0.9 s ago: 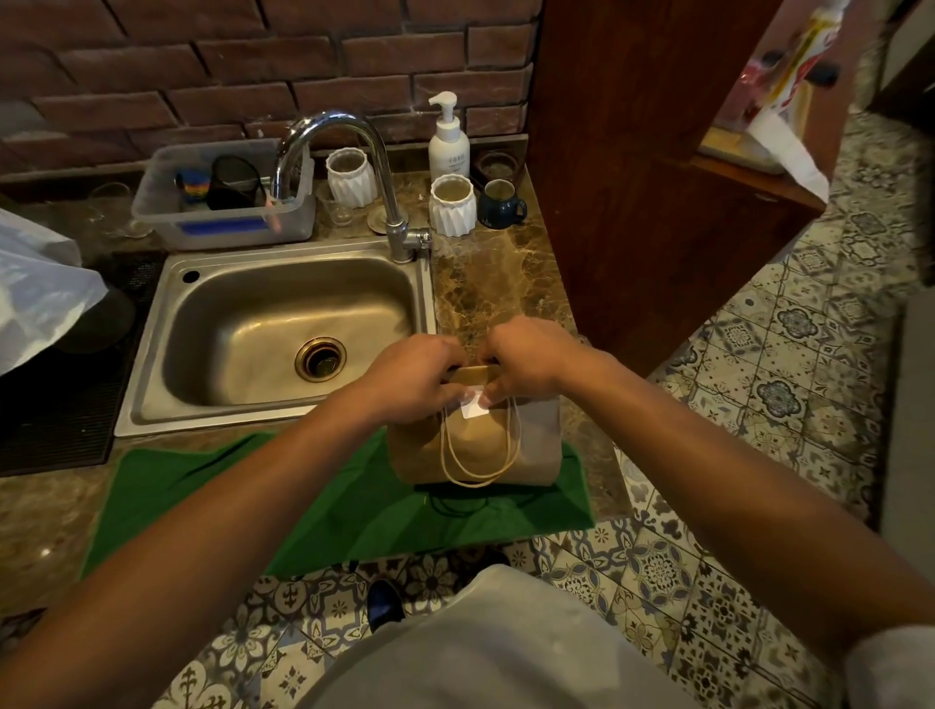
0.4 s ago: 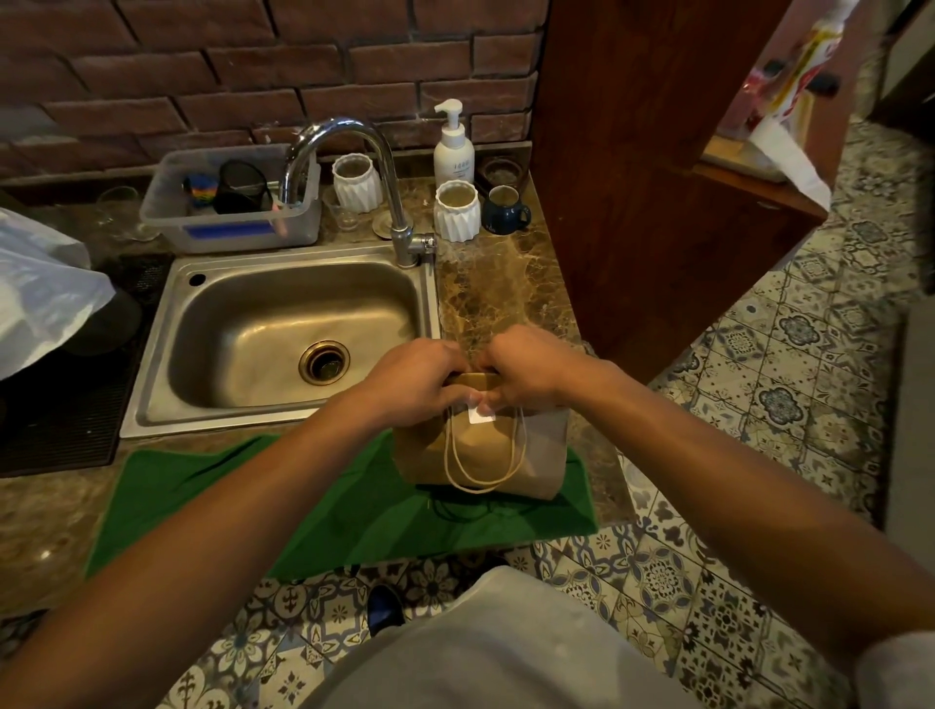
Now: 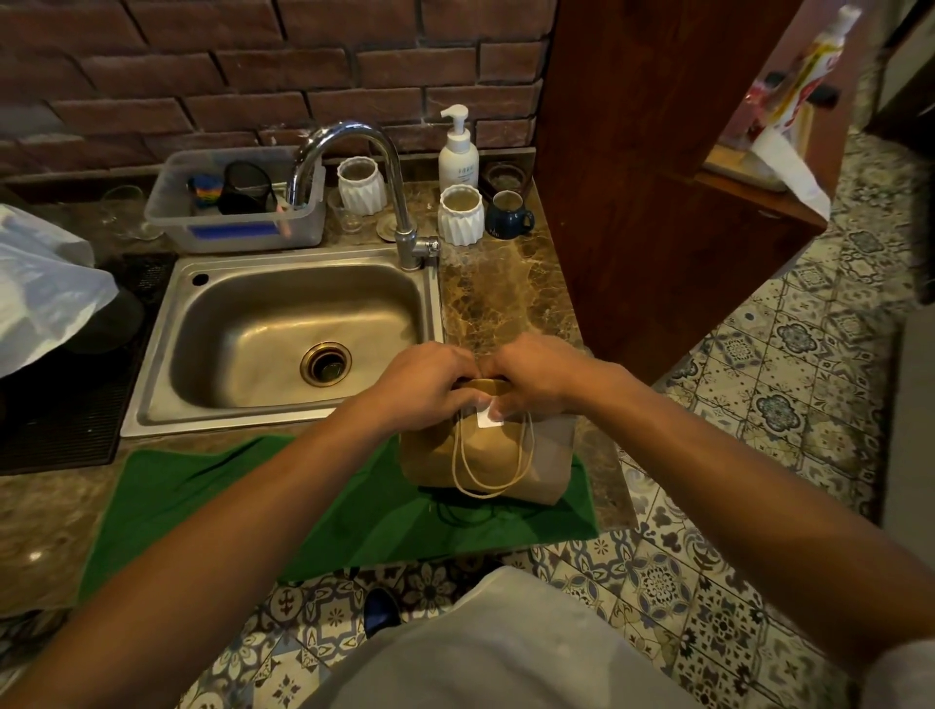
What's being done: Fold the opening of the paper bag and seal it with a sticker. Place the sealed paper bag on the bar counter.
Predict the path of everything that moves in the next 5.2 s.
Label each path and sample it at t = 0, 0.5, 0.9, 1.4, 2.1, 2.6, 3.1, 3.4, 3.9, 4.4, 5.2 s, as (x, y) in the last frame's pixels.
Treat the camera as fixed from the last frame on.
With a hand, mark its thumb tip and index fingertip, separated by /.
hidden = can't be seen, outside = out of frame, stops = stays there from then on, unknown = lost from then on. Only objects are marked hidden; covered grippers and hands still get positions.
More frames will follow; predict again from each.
brown paper bag with white sticker: (486, 444) (489, 443) (493, 446) (490, 444) (491, 438) (492, 441) (492, 440) (493, 439) (497, 433) (505, 433) (584, 530)
left hand: (493, 399)/(476, 394) (494, 392)/(476, 392) (495, 403)/(483, 392) (493, 396)/(479, 390) (478, 402)/(470, 387) (482, 397)/(475, 396) (480, 394)/(474, 395) (482, 391)/(474, 391) (447, 402)/(439, 385) (448, 385)/(450, 391) (545, 409)/(547, 425)
right hand: (487, 412)/(490, 393) (492, 426)/(498, 394) (498, 411)/(502, 396) (496, 415)/(490, 390) (492, 431)/(502, 387) (485, 438)/(495, 397) (499, 430)/(502, 388) (504, 420)/(523, 391) (517, 408)/(536, 387) (556, 402)/(568, 400) (757, 530)/(749, 507)

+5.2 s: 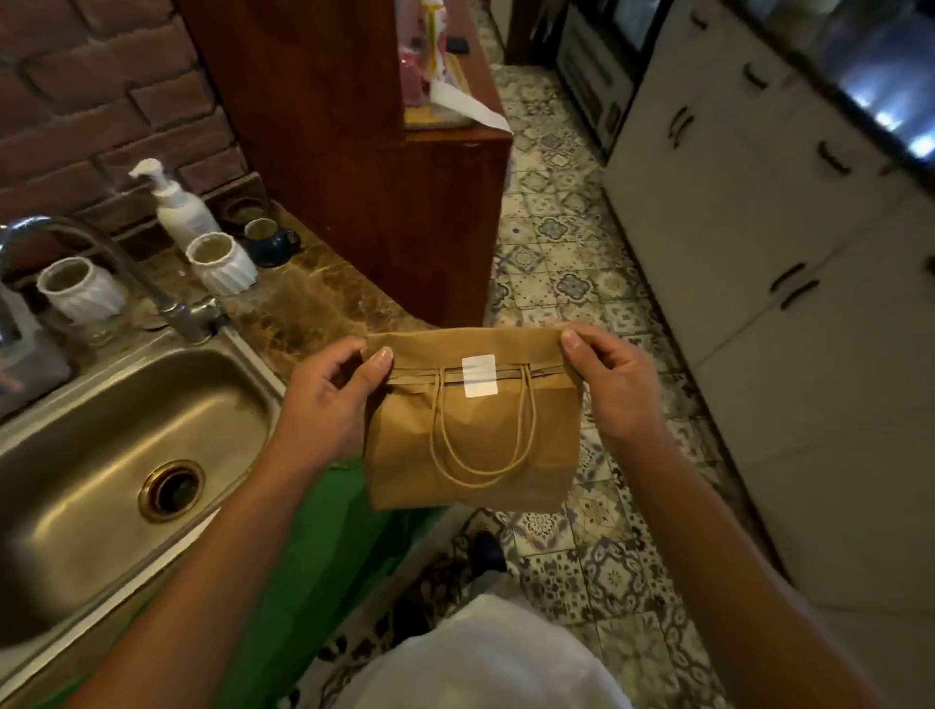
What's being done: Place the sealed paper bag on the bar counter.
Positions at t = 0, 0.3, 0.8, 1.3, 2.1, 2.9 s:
brown paper bag with white sticker: (473, 420) (608, 464) outside outside outside outside
left hand: (388, 355)/(399, 367) (536, 375)/(547, 386) outside outside outside outside
right hand: (566, 337)/(553, 326) (733, 398)/(715, 393) outside outside outside outside

